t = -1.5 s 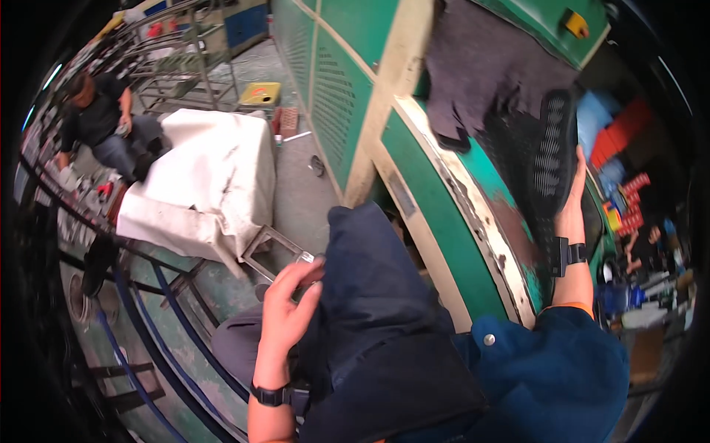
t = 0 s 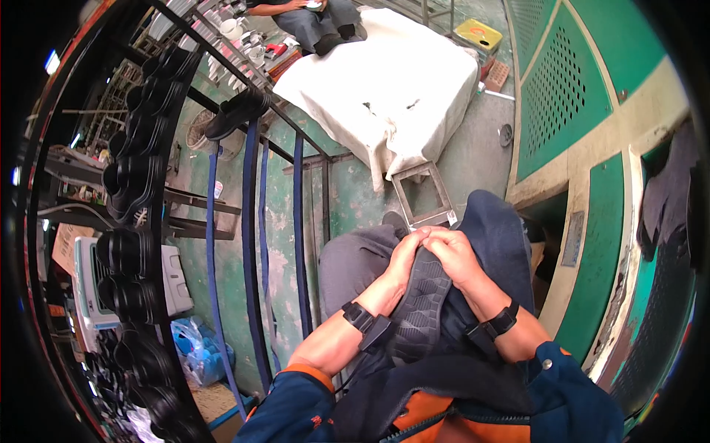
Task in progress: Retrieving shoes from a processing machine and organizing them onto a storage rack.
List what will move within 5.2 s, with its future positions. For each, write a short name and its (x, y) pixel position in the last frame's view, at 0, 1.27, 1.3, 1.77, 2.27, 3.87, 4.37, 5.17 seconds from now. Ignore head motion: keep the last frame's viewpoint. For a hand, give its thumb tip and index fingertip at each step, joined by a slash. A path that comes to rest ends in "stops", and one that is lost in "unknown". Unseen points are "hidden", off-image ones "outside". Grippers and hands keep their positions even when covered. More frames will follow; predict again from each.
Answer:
black leather shoe: (420, 301) (416, 283) (418, 283) (304, 263) (339, 271) (225, 140) stops
olive green shoe last: hidden hidden hidden (373, 145) (366, 87) stops
left hand: (423, 226)/(439, 231) (389, 303)/(420, 299) (390, 304)/(418, 299) (288, 356)/(310, 274) (347, 330)/(318, 301) (374, 244)/(366, 238) (368, 236)/(359, 224) (368, 244)/(363, 236)
right hand: (427, 240)/(419, 244) (443, 204)/(428, 207) (441, 204)/(427, 208) (444, 184)/(410, 178) (344, 261)/(320, 263) (681, 215)/(692, 203) (687, 193)/(689, 206) (672, 209)/(685, 200)

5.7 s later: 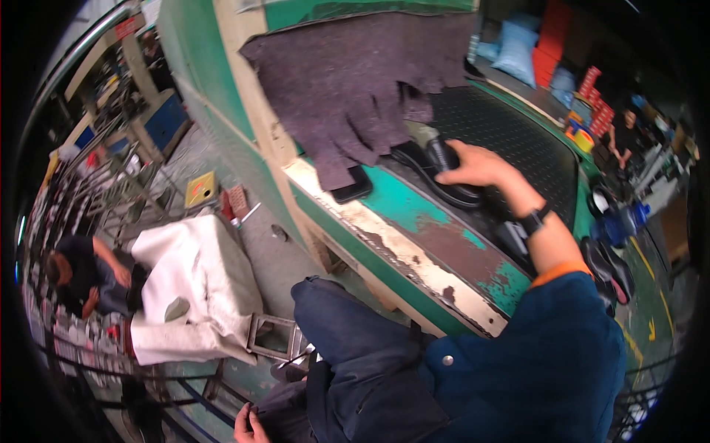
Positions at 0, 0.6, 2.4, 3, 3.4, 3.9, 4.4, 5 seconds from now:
black leather shoe: (438, 168) (414, 226) (329, 387) (330, 386) (334, 380) (331, 394) (328, 408) (322, 396)
olive green shoe last: (420, 133) (347, 192) hidden hidden hidden hidden hidden hidden
left hand: (251, 412)/(248, 405) (298, 375)/(299, 313) (260, 361)/(266, 349) (256, 361)/(264, 345) (270, 360)/(275, 348) (261, 363)/(275, 351) (266, 381)/(277, 366) (303, 422)/(318, 405)
right hand: (439, 180)/(448, 146) (408, 168)/(351, 179) (271, 350)/(271, 359) (273, 351)/(275, 360) (278, 337)/(282, 353) (268, 366)/(274, 375) (275, 388)/(276, 391) (252, 352)/(255, 369)

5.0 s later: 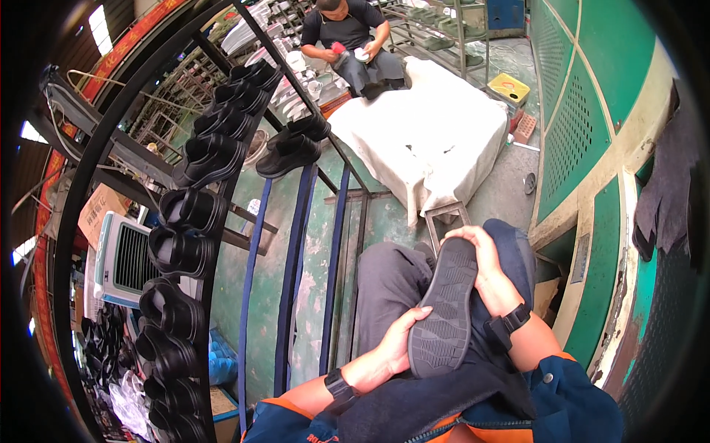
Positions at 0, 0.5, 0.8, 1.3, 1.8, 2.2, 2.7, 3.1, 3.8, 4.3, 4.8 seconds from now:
black leather shoe: (444, 308) (492, 288) (386, 288) (315, 364) outside outside outside outside outside outside hidden
olive green shoe last: hidden (482, 202) (441, 99) hidden hidden hidden hidden hidden hidden hidden hidden
left hand: (425, 307)/(446, 312) (441, 340)/(461, 257) (384, 348)/(350, 264) (276, 423)/(278, 397) outside outside outside (228, 351)/(226, 344) (410, 245)/(404, 242) (415, 241)/(408, 241) (412, 236)/(410, 232)
right hand: (465, 225)/(447, 236) (491, 221)/(477, 223) (417, 242)/(405, 251) (438, 248)/(415, 246) (469, 197)/(450, 198) (461, 202)/(444, 203) (457, 208)/(443, 210) (440, 226)/(424, 227) unknown

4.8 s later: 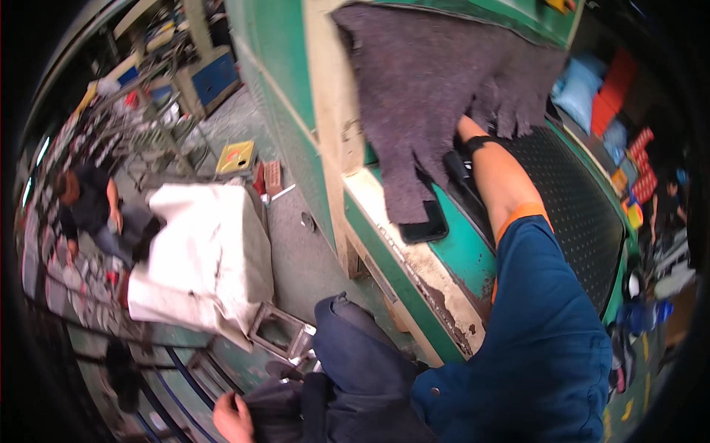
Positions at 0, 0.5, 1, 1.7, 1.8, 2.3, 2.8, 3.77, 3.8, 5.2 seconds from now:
black leather shoe: hidden hidden (522, 211) outside outside (305, 404) (321, 401) (323, 411) (323, 410) (319, 431)
olive green shoe last: hidden hidden (520, 180) (395, 282) (359, 306) hidden hidden hidden hidden hidden
left hand: (236, 399)/(233, 396) (243, 392)/(236, 391) (243, 396)/(236, 391) (333, 429)/(303, 364) outside/(310, 373) (282, 417)/(300, 404) (281, 370)/(294, 361) (267, 379)/(278, 362) (267, 378)/(275, 362) (262, 384)/(277, 374)
right hand: (431, 123)/(435, 117) (400, 111)/(406, 100) (522, 251)/(532, 194) (602, 264)/(506, 222) (560, 299)/(420, 301) (285, 342)/(284, 353) (289, 349)/(287, 354) (291, 355)/(288, 365) (292, 355)/(289, 365) (271, 392)/(271, 397)

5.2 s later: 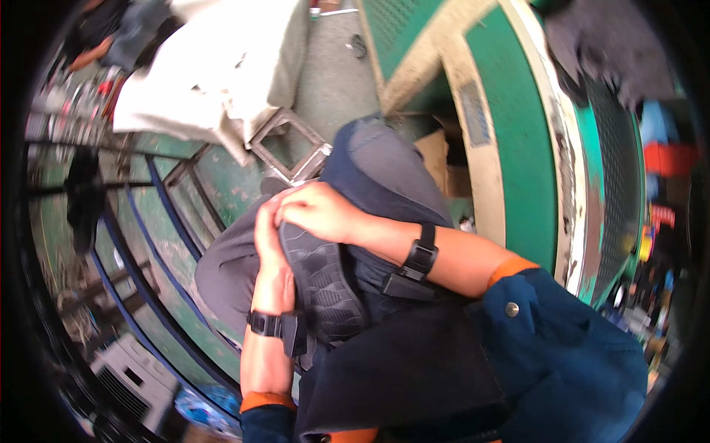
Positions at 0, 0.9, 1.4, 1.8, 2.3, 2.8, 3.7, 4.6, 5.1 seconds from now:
black leather shoe: (322, 282) (306, 270) (328, 233) (227, 291) (205, 303) (115, 285) stops
black leather shoe: hidden hidden hidden hidden hidden hidden hidden (610, 125) (617, 143)
olive green shoe last: hidden hidden hidden (129, 66) (63, 189) (63, 189) hidden hidden hidden
olive green shoe last: hidden hidden hidden hidden hidden hidden hidden (625, 92) (629, 117)
left hand: (272, 199)/(296, 189) (294, 304)/(339, 278) (295, 374)/(262, 286) (237, 401)/(196, 325) (233, 354)/(219, 349) (137, 256)/(107, 251) (228, 236)/(221, 226) (223, 247)/(221, 248) (225, 257)/(222, 259)
right hand: (285, 213)/(282, 221) (269, 173)/(262, 197) (324, 161)/(312, 171) (237, 49)/(211, 71) (197, 334)/(182, 329) (197, 245)/(192, 238) (614, 70)/(620, 75) (620, 90)/(616, 84) (636, 122)/(631, 115)

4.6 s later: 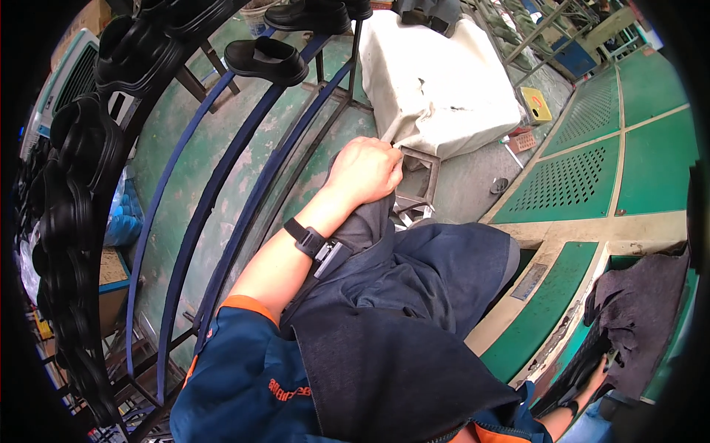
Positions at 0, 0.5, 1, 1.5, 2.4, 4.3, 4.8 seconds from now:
black leather shoe: (579, 374) (578, 377) (603, 345) (418, 248) (396, 255) (343, 167) (421, 138)
olive green shoe last: (609, 361) (598, 366) (629, 274) hidden hidden (477, 69) (457, 63)
left hand: (399, 164)/(391, 162) (385, 167)/(379, 165) (549, 289)/(561, 246) (412, 229)/(414, 231) (434, 197)/(439, 207) (310, 217)/(319, 147) (434, 231)/(423, 194)
right hand: (608, 356)/(607, 355) (603, 370)/(602, 367) (646, 344)/(648, 313) (472, 210)/(464, 207) (438, 208)/(427, 200) (500, 120)/(480, 105) (461, 179)/(439, 146)

